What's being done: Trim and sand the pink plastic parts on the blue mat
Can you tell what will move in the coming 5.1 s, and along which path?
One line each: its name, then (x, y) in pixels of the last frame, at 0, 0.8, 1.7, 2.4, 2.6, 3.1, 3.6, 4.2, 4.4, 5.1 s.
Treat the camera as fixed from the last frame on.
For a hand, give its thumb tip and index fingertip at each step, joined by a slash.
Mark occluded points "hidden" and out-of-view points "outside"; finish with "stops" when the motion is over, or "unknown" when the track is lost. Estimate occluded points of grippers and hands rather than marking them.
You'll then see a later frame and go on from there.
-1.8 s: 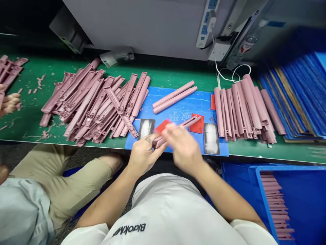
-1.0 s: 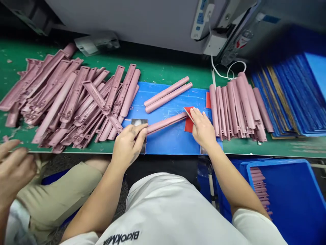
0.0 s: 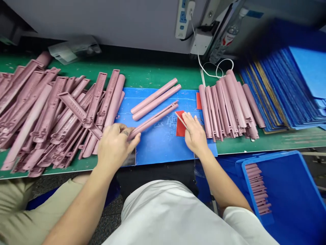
pink plastic shell part: (153, 120) (157, 100) stops
pink plastic shell part: hidden (183, 108) (160, 153) (157, 149) (157, 138) (155, 143) (155, 140) (164, 102) (164, 104) (161, 109)
red sanding pad: (181, 120) (213, 133) (177, 130) (168, 137) (184, 122) (175, 121) (176, 119) (188, 130) (188, 129) (171, 139)
left hand: (137, 134)/(133, 130) (177, 99)/(172, 91) (145, 172)/(146, 168) (140, 164)/(141, 155) (134, 152)/(137, 144) (141, 160)/(141, 149) (142, 154)/(141, 145) (156, 111)/(153, 94) (190, 101)/(195, 96) (107, 162)/(112, 142)
right hand: (189, 127)/(181, 112) (212, 140)/(213, 126) (181, 149)/(167, 133) (183, 142)/(172, 128) (189, 134)/(182, 118) (175, 140)/(161, 126) (183, 131)/(173, 119) (193, 137)/(191, 121) (194, 137)/(190, 122) (186, 140)/(174, 132)

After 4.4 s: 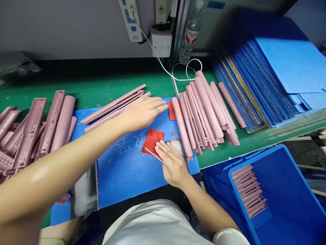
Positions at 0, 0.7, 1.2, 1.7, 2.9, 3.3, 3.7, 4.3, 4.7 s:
pink plastic shell part: (129, 121) (121, 128) stops
pink plastic shell part: hidden (50, 205) (86, 202) (79, 218) (74, 211) (87, 202) (117, 152) (113, 134) (113, 134)
pink plastic shell part: (114, 104) (114, 104) (114, 104) (114, 104) (114, 104) (114, 104) (114, 104) (114, 86) (118, 101)
red sanding pad: (154, 154) (139, 168) (128, 152) (107, 172) (77, 218) (126, 141) (165, 144) stops
left hand: (157, 115)/(164, 107) (23, 243)/(33, 208) (80, 222)/(85, 198) (81, 231)/(75, 218) (64, 241)/(76, 219) (77, 228)/(75, 214) (107, 162)/(100, 142) (115, 92)/(112, 85) (130, 101)/(131, 94)
right hand: (166, 160)/(155, 146) (156, 165)/(141, 158) (138, 171)/(120, 156) (132, 174)/(104, 170) (116, 188)/(81, 188) (137, 158)/(117, 151) (173, 152)/(163, 137) (172, 152)/(163, 139) (170, 154)/(162, 138)

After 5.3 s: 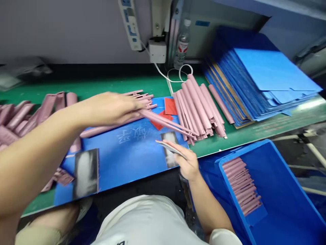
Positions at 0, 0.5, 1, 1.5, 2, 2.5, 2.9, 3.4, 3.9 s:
pink plastic shell part: (163, 121) (107, 180) (105, 186) (103, 177) (100, 176) (102, 179) (116, 174) (107, 102) (110, 103)
red sanding pad: (170, 147) (138, 145) (138, 146) (148, 139) (108, 163) (123, 150) (126, 154) (166, 136) (164, 137)
left hand: (138, 116)/(145, 112) (89, 203)/(88, 191) (90, 208)/(89, 198) (82, 196)/(83, 182) (83, 200)/(87, 187) (87, 204)/(87, 193) (99, 199)/(101, 186) (87, 113)/(90, 109) (161, 98)/(168, 94)
right hand: (173, 154)/(165, 141) (139, 167)/(122, 154) (142, 168)/(121, 158) (154, 148)/(142, 136) (122, 177)/(89, 171) (134, 166)/(110, 158) (142, 157)/(122, 149) (173, 148)/(164, 134) (172, 148)/(166, 131)

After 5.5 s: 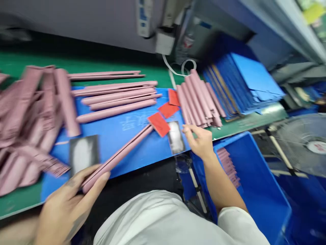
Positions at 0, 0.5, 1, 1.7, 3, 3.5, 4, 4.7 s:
pink plastic shell part: (120, 156) (134, 160) (131, 160) (133, 158) (134, 158) (124, 159) (110, 159) (108, 166)
red sanding pad: (159, 125) (159, 125) (159, 125) (159, 125) (159, 125) (159, 125) (157, 118) (130, 123)
slim trimming knife: hidden hidden hidden (148, 158) (144, 187) (227, 128) (226, 131) (226, 131)
left hand: (104, 175)/(102, 164) (131, 189)/(130, 186) (129, 190)/(132, 180) (129, 191)/(131, 180) (127, 194)/(128, 183) unknown
right hand: (188, 129)/(185, 125) (218, 121)/(220, 127) unknown

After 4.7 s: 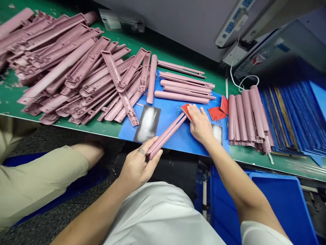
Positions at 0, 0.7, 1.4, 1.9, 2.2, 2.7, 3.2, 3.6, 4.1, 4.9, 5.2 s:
pink plastic shell part: (167, 135) (168, 137) (165, 137) (167, 139) (169, 143) (176, 141) (168, 146) (169, 145) (183, 106) (183, 94) (183, 94)
pink plastic shell part: hidden hidden hidden hidden hidden hidden hidden hidden (239, 116) (233, 122) (234, 131)
red sanding pad: (187, 111) (177, 117) (189, 121) (193, 120) (179, 127) (162, 149) (185, 129) (192, 124) (225, 133) (227, 134) (229, 136)
left hand: (158, 150)/(155, 137) (160, 152)/(162, 141) (153, 145)/(148, 138) (156, 154)/(154, 140) (156, 158)/(157, 147) (156, 159)/(160, 149) (152, 158)/(160, 149) (148, 159)/(160, 149) (169, 113)/(163, 102) (231, 95)/(233, 98) (224, 105)/(224, 108)
right hand: (187, 129)/(176, 115) (185, 129)/(171, 117) (194, 130)/(186, 117) (194, 133)/(189, 118) (183, 145)/(169, 132) (187, 143)/(171, 132) (193, 139)/(180, 128) (200, 135)/(190, 122) (225, 141)/(227, 125) (225, 141)/(231, 127) (226, 141)/(229, 129)

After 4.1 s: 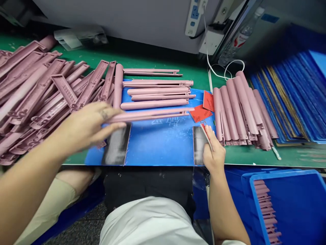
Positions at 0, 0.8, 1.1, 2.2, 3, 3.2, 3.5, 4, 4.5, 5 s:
pink plastic shell part: (150, 115) (152, 101) stops
pink plastic shell part: (218, 114) (219, 119) (219, 131) (133, 151) (140, 160) (142, 155) (139, 148) (145, 146) (151, 132) (159, 109)
red sanding pad: (206, 136) (209, 137) (210, 139) (174, 122) (165, 126) (174, 119) (170, 118) (116, 166) (183, 123) (201, 128)
left hand: (126, 130)/(125, 116) (212, 89)/(216, 90) (204, 103)/(205, 105) (116, 169)/(116, 159) (127, 178)/(122, 170) (126, 177)/(123, 169) (121, 166)/(124, 155) (121, 177)/(127, 168) (126, 145)/(128, 136) (147, 93)/(143, 97)
right hand: (209, 145)/(206, 127) (210, 145)/(211, 128) (210, 145)/(209, 131) (181, 127)/(168, 114) (171, 143)/(156, 128) (179, 137)/(165, 123) (177, 130)/(167, 116) (148, 157)/(125, 148) (190, 136)/(179, 119) (205, 136)/(200, 120)

